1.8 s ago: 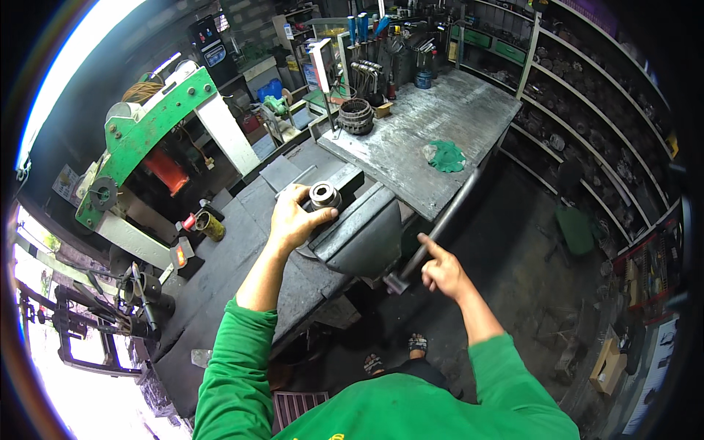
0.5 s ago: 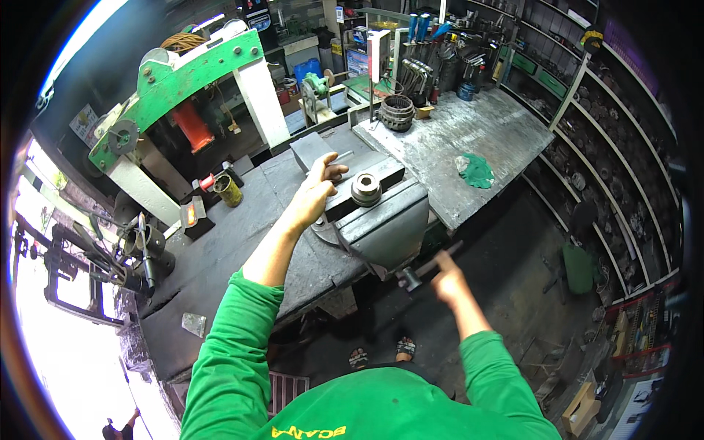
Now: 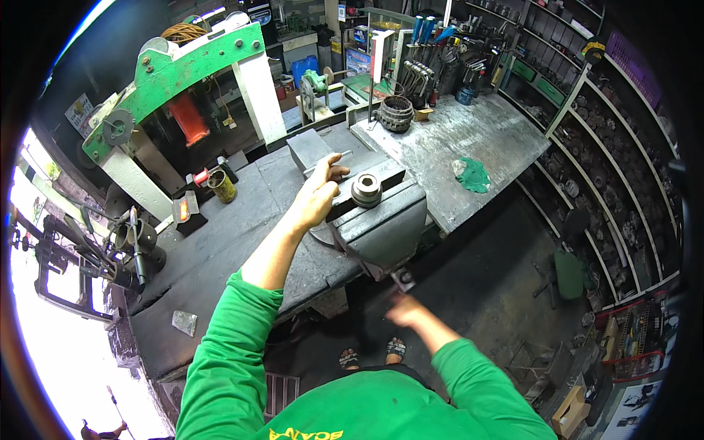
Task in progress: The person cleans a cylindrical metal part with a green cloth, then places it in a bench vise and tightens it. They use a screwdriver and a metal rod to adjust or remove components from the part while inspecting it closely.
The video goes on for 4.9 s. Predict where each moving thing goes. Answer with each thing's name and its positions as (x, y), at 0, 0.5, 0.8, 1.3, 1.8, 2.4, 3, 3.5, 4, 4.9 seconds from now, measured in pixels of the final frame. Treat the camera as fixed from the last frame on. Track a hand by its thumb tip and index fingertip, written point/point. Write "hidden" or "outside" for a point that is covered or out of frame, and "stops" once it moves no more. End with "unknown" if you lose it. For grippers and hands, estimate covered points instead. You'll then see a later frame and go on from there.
steel vise handle bar: (400, 285) (441, 246) (441, 246) (433, 252) (431, 257) (441, 253) stops
left hand: (333, 190)/(340, 156) (330, 188)/(338, 157) (328, 188)/(336, 156) (319, 194)/(320, 160) (313, 201)/(309, 169) (353, 215)/(325, 179) (312, 242)/(276, 243) (287, 274)/(252, 265) (235, 285)/(223, 300) unknown
right hand: (388, 313)/(385, 289) (448, 252)/(456, 224) (461, 245)/(460, 224) (452, 232)/(452, 231) (449, 253)/(446, 239) (476, 187)/(477, 180) (483, 181)/(482, 177) (492, 175)/(490, 171) (513, 155)/(515, 145) (508, 161)/(509, 153)

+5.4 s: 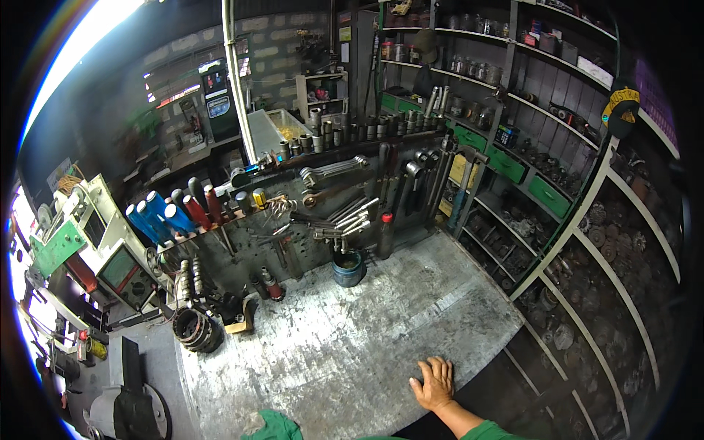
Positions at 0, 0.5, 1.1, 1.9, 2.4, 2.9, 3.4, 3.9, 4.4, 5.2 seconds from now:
right hand: (411, 382)/(420, 363) (414, 381)/(425, 363) (416, 379)/(426, 360) (415, 379)/(426, 360) (416, 379)/(426, 360) (415, 379)/(426, 360) (422, 369)/(432, 353) (370, 380)/(374, 360) (270, 439)/(266, 420) outside/(269, 424)

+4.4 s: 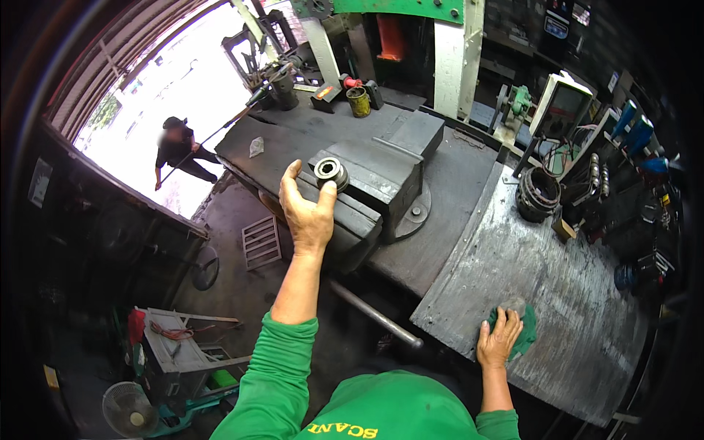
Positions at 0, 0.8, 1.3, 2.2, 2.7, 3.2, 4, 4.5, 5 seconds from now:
left hand: (328, 185)/(299, 163) (320, 195)/(335, 166) (322, 199)/(337, 166) (291, 155)/(293, 153) (290, 163)/(293, 157) (291, 163)/(293, 157) unknown

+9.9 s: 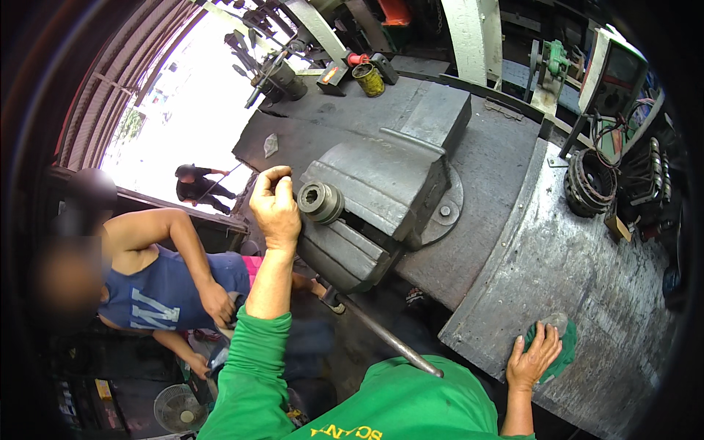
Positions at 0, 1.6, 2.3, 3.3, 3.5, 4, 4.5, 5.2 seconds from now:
left hand: (284, 179)/(286, 170) (288, 170)/(289, 164) (295, 181)/(299, 171) (318, 227)/(320, 211) (316, 229)/(320, 212) (307, 186)/(298, 165) (319, 304)/(318, 306) (281, 195)/(281, 185)
right hand: (521, 337)/(542, 323) (534, 329)/(554, 314) (536, 332)/(554, 321) (420, 327)/(441, 319) (418, 325)/(440, 318) (417, 323)/(438, 319) (416, 323)/(435, 319) (390, 328)/(416, 316)

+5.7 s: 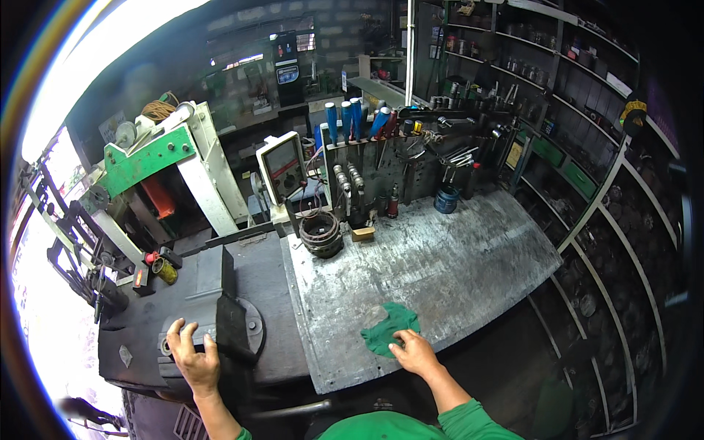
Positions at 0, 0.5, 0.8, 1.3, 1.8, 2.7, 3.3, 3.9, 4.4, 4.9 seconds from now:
dark red-handled screwdriver: hidden hidden hidden hidden hidden hidden (355, 126) (358, 120) (349, 258) (346, 286)
left hand: (204, 340)/(191, 328) (207, 344)/(200, 335) (204, 345)/(199, 339) (209, 341)/(204, 339) (208, 342)/(203, 340) (206, 343)/(202, 341) (205, 344)/(201, 341) (202, 343)/(196, 335) (328, 263)/(318, 250) (333, 272)/(327, 266)
right hand: (389, 348)/(394, 338) (381, 357)/(385, 348) (371, 324)/(373, 314) (330, 122)/(325, 99) (334, 112)/(331, 109) (348, 108)/(338, 97) (355, 119)/(357, 108) (387, 110)/(385, 109) (377, 255)/(362, 264) (364, 283)/(349, 294)

